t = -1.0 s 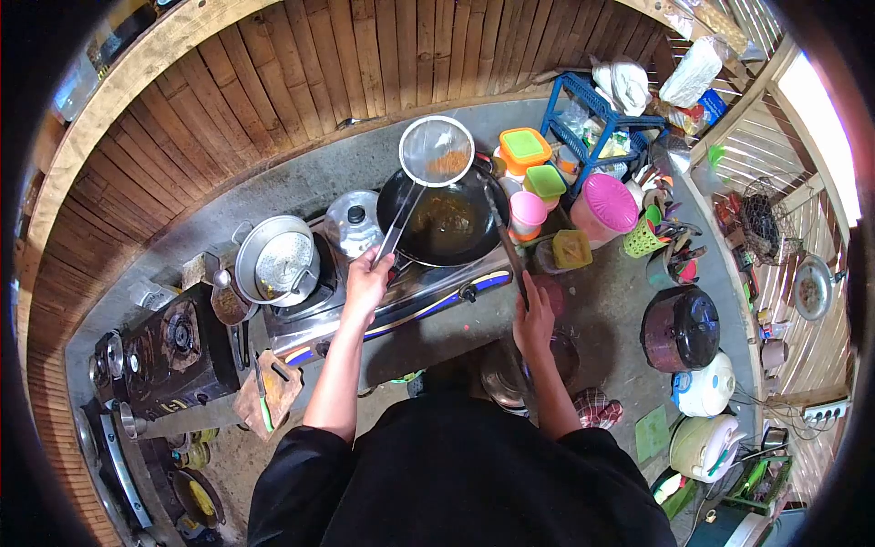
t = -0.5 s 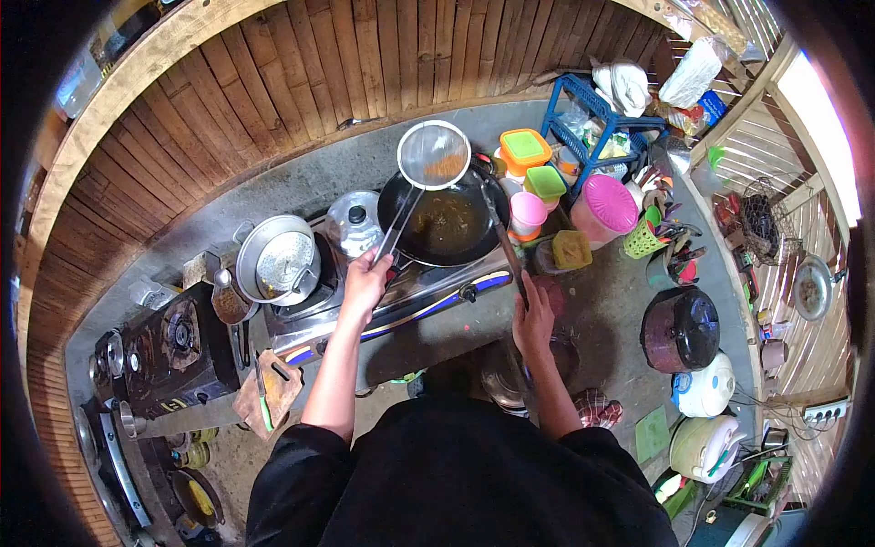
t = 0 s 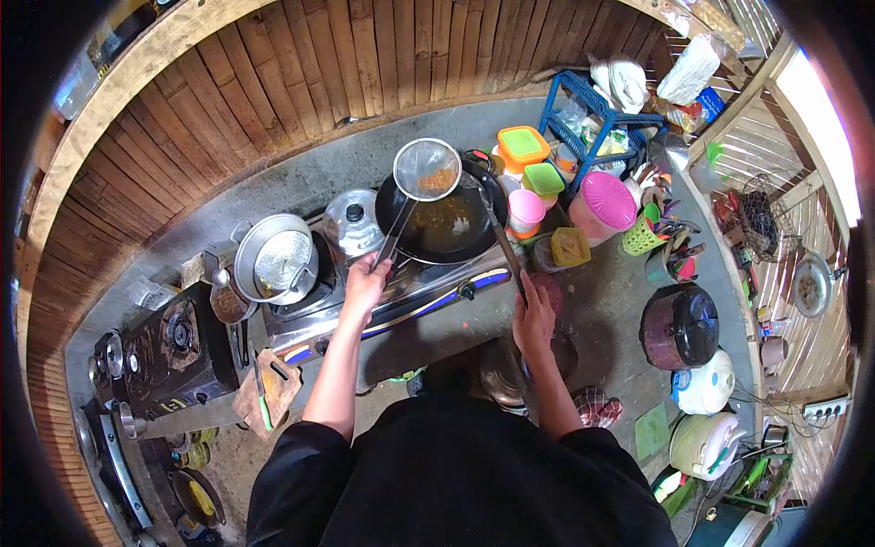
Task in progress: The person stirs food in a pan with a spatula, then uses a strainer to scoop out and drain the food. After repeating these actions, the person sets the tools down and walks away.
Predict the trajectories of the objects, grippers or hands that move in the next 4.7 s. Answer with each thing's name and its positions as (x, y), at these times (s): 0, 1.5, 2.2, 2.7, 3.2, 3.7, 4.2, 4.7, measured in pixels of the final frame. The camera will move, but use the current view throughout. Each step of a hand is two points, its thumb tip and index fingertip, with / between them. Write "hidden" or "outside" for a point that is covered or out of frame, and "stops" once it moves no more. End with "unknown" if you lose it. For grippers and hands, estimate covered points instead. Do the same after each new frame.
metal mesh strainer: (424, 176) (426, 180) (431, 156) (430, 175) (432, 183) (428, 176) (427, 173) (422, 173)

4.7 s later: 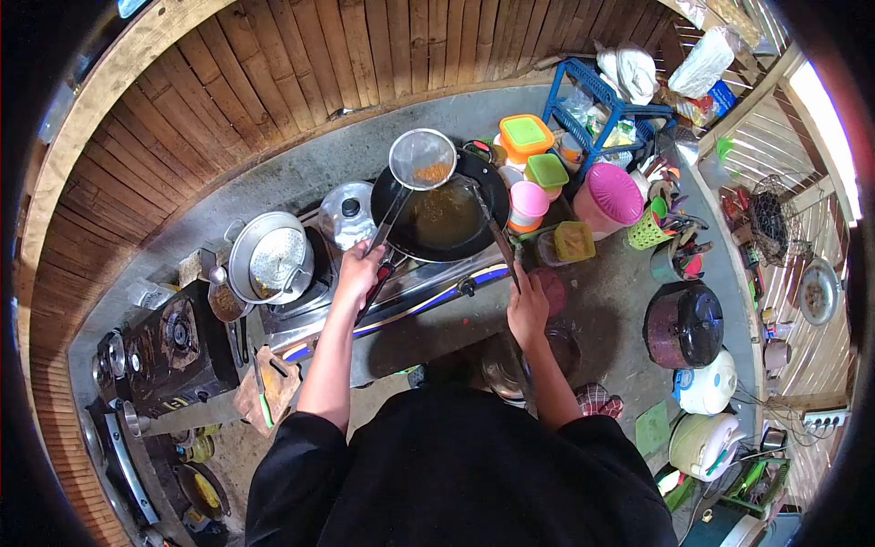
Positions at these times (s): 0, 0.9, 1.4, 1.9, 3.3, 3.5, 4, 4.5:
metal mesh strainer: (418, 167) (447, 160) (466, 177) stops
long-handled spatula: (498, 235) (485, 225) (480, 220) (472, 222) (482, 229) (482, 229) (482, 229) hidden
left hand: (382, 245)/(383, 242) (407, 233)/(409, 234) (422, 234)/(418, 235) (414, 242)/(403, 231) (440, 374)/(441, 363) (431, 394)/(432, 383) (388, 419)/(390, 415) (412, 468)/(415, 465)
right hand: (515, 285)/(520, 261) (523, 274)/(516, 249) (518, 261)/(515, 242) (509, 260)/(512, 237) (483, 364)/(482, 351) (489, 405)/(491, 394) (431, 508)/(438, 506) outside

